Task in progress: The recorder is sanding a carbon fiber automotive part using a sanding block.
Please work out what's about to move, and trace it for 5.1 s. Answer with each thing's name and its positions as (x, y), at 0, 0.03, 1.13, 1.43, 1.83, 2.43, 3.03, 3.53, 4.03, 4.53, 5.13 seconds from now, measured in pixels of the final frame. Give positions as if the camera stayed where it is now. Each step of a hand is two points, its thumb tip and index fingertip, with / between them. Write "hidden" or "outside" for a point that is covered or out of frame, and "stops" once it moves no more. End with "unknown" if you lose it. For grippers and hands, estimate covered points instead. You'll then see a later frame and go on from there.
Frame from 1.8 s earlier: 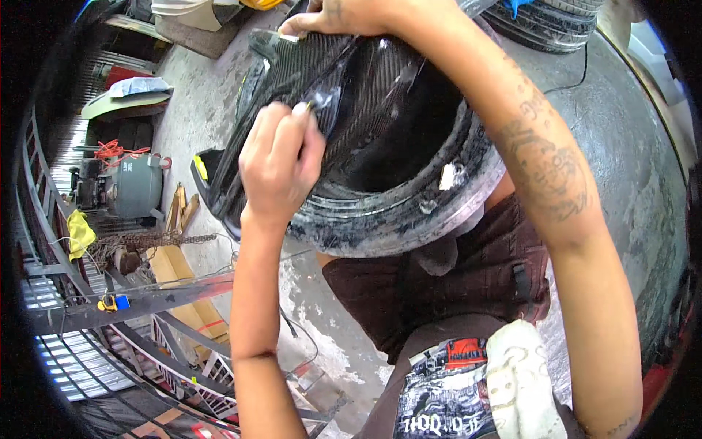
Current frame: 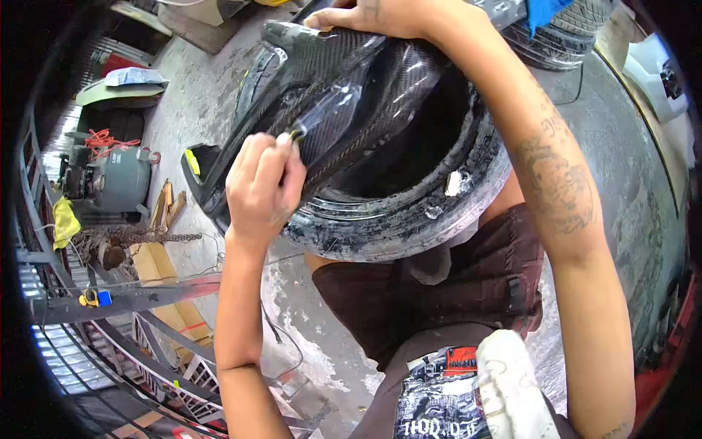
black and yellow sanding block: (295, 135) (299, 129) (245, 206) (233, 194) (223, 200) (365, 253) (363, 251) (363, 253) (351, 265) (349, 247) (345, 246)
gray sandpaper sheet: (299, 131) (304, 123) (265, 213) (254, 201) (244, 204) (373, 274) (390, 250) (387, 266) (372, 275) (375, 253) (376, 250)
left hand: (291, 145)/(289, 141) (301, 136)/(300, 129) (249, 212)/(232, 215) (231, 201)/(220, 204) (220, 209)/(215, 208) (366, 260)/(356, 234) (372, 251)/(351, 218) (368, 254)/(353, 226) (355, 263)/(346, 232) (345, 246)/(337, 216) (345, 245)/(331, 216)
right hand: (322, 15)/(352, 7) (321, 16)/(354, 8) (329, 23)/outside (330, 178)/(379, 72) (271, 229)/(303, 137) (387, 262)/(376, 241) (402, 235)/(405, 221) (398, 252)/(375, 233) (379, 256)/(374, 225) (384, 238)/(386, 226) (387, 235)/(391, 224)

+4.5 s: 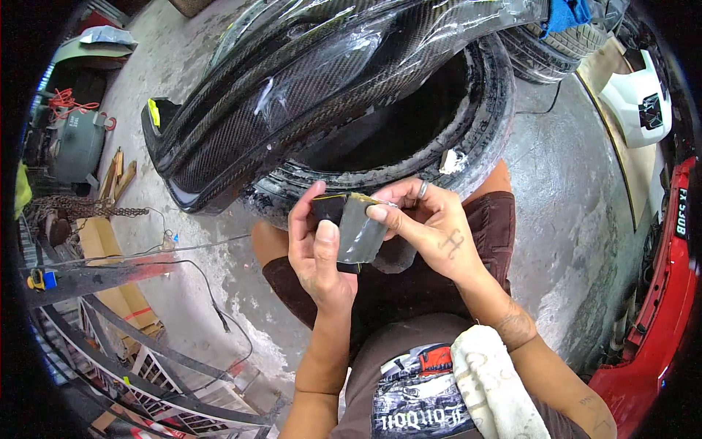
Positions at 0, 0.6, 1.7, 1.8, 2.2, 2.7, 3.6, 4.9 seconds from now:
black and yellow sanding block: (331, 219) (327, 218) (328, 226) (317, 219) (325, 223) (333, 223) (350, 276) (339, 198)
gray sandpaper sheet: (361, 228) (364, 224) (344, 238) (350, 225) (358, 242) (357, 237) (363, 259) (348, 215)
left hand: (329, 217)/(319, 183) (329, 217)/(313, 182) (304, 240)/(314, 190) (305, 238)/(302, 188) (317, 225)/(304, 191) (318, 225)/(316, 193) (357, 288)/(322, 244) (339, 195)/(323, 177)
right hand: (374, 211)/(373, 200) (380, 207)/(383, 197) (367, 216)/(367, 210) (374, 210)/(371, 199) (359, 219)/(360, 207) (363, 227)/(347, 200) (386, 267)/(377, 245) (454, 114)/(474, 85)

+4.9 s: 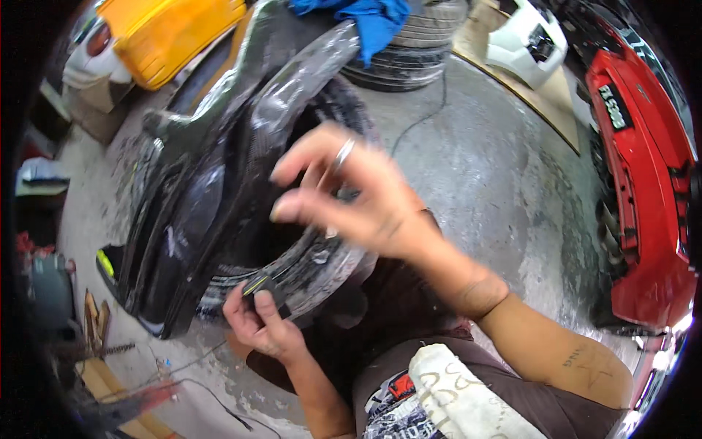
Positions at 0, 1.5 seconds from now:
black and yellow sanding block: (261, 292) (209, 181)
gray sandpaper sheet: (274, 302) (217, 182)
left hand: (259, 290)/(243, 280) (205, 178)/(201, 167)
right hand: (281, 209)/(291, 171) (233, 44)/(244, 47)

